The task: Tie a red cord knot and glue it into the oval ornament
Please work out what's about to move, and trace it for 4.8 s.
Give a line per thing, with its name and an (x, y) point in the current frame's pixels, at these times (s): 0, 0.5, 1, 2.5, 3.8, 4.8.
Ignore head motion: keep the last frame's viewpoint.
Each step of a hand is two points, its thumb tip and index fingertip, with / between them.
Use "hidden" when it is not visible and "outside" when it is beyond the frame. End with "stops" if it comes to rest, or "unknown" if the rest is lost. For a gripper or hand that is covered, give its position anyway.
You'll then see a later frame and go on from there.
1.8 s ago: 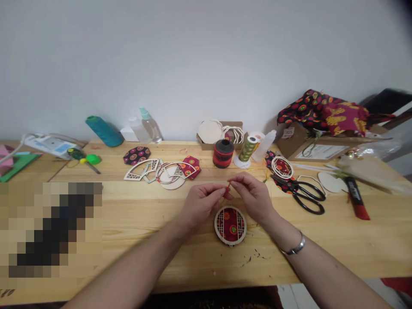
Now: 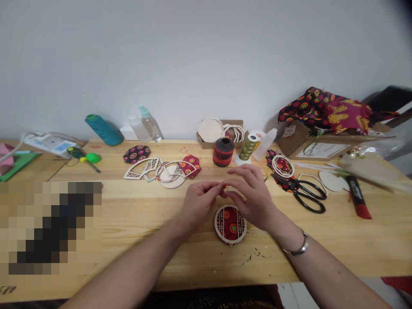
black scissors: (302, 191) (302, 191) (302, 191) (302, 191) (305, 192) (258, 226)
left hand: (225, 185)/(229, 189) (220, 193)/(231, 194) (227, 189)/(233, 190) (227, 187)/(228, 186) (220, 182)/(222, 186) (224, 186)/(226, 186)
right hand: (231, 190)/(224, 185) (232, 191)/(222, 191) (230, 183)/(232, 185) (227, 185)/(231, 189) (313, 197)/(309, 191) (258, 201)/(235, 232)

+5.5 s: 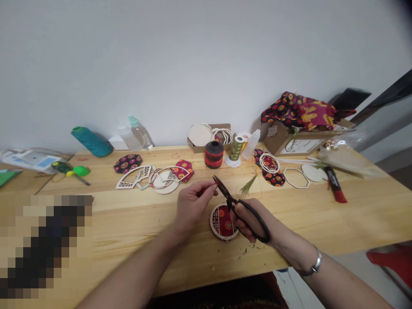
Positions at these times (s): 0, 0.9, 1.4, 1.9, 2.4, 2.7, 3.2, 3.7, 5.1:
black scissors: (239, 210) (240, 201) (239, 200) (290, 194) (293, 188) stops
left hand: (216, 186)/(218, 186) (219, 189)/(221, 189) (219, 189)/(222, 189) (215, 183)/(217, 187) (212, 185)/(217, 181) (213, 185)/(219, 182) (218, 187)/(224, 193) stops
right hand: (232, 201)/(235, 221) (233, 210)/(244, 207) (236, 205)/(240, 210) (286, 196)/(295, 198) (276, 177)/(276, 178) (217, 190)/(213, 172) (222, 189)/(216, 186) (223, 186)/(222, 189) (226, 183)/(226, 184)

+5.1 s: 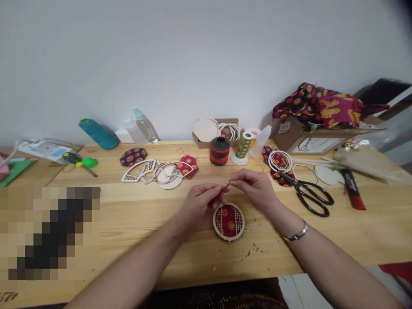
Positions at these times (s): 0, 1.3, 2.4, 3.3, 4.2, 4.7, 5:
red cord: (225, 188) (217, 181) (218, 182) (222, 187) (229, 183) stops
left hand: (224, 186)/(229, 191) (219, 184)/(222, 183) (225, 187)/(224, 187) (227, 193)/(230, 180) (224, 186)/(226, 192) (223, 187)/(222, 190) (222, 185)/(225, 186)
right hand: (231, 181)/(231, 183) (229, 185)/(223, 184) (226, 189)/(224, 184) (228, 187)/(228, 186) (237, 177)/(237, 177) stops

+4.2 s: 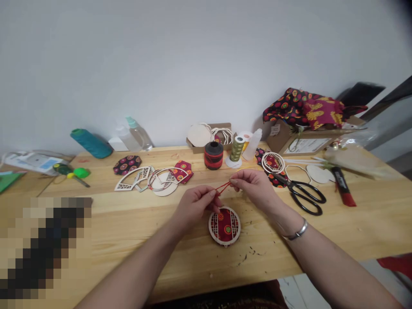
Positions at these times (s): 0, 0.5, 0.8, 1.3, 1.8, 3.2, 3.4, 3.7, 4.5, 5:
left hand: (218, 191)/(221, 197) (217, 192)/(217, 195) (216, 190)/(219, 191) (219, 193)/(228, 192) (218, 195)/(222, 201) (219, 195)/(224, 197) (220, 195)/(225, 200) (220, 196)/(223, 205) (221, 194)/(222, 196) (220, 194)/(220, 200)
right hand: (230, 181)/(231, 181) (230, 180)/(231, 181) (230, 182)/(231, 183) (223, 194)/(219, 199) (224, 190)/(219, 192) (220, 197)/(216, 188) (221, 196)/(219, 189) (221, 195)/(219, 190) (224, 188)/(218, 189) (221, 191)/(219, 192)

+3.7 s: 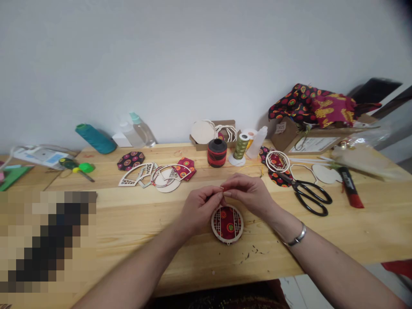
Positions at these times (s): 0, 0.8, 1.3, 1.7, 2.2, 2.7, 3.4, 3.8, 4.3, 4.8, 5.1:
red cord: (223, 188) (223, 188) (222, 188) (223, 190) (220, 188) (218, 188) (216, 186) (211, 181) stops
black scissors: (305, 191) (305, 191) (305, 191) (305, 191) (305, 191) (301, 189) (283, 202) (232, 200) (233, 201) (233, 199) (249, 185)
left hand: (223, 194)/(226, 203) (225, 191)/(225, 193) (224, 192)/(224, 198) (224, 192)/(226, 192) (220, 189)/(221, 191) (220, 188)/(220, 190) (219, 186)/(219, 189) (214, 182)/(213, 184) stops
right hand: (224, 193)/(223, 187) (228, 186)/(222, 187) (225, 189)/(222, 189) (227, 188)/(226, 194) (247, 179)/(245, 180) (313, 197)/(308, 189) (282, 208)/(280, 202) (225, 204)/(232, 193) (226, 203)/(238, 200) (228, 202)/(239, 203) (238, 188)/(251, 194)

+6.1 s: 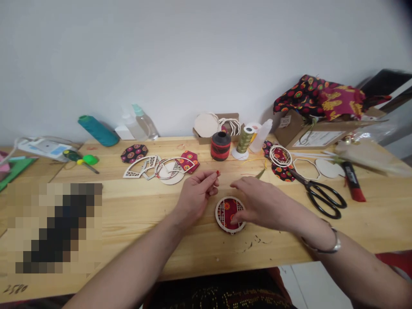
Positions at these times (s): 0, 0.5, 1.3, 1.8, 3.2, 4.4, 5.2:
red cord: (218, 174) (216, 173) (224, 179) (226, 185) hidden (219, 181) hidden
oval wooden lattice ornament with red fabric: (230, 214) (230, 214) (240, 185) (231, 186) (229, 187) (240, 170) (228, 191)
left hand: (220, 175)/(219, 176) (219, 173)/(217, 175) (224, 180)/(226, 181) (226, 186)/(231, 186) (223, 184)/(229, 184) (217, 180)/(221, 181) (232, 183)/(233, 177)
right hand: (233, 216)/(232, 192) (221, 238)/(233, 203) (235, 193)/(242, 162) (227, 192)/(231, 165) (232, 177)/(231, 178) (247, 162)/(246, 165) (234, 181)/(235, 181)

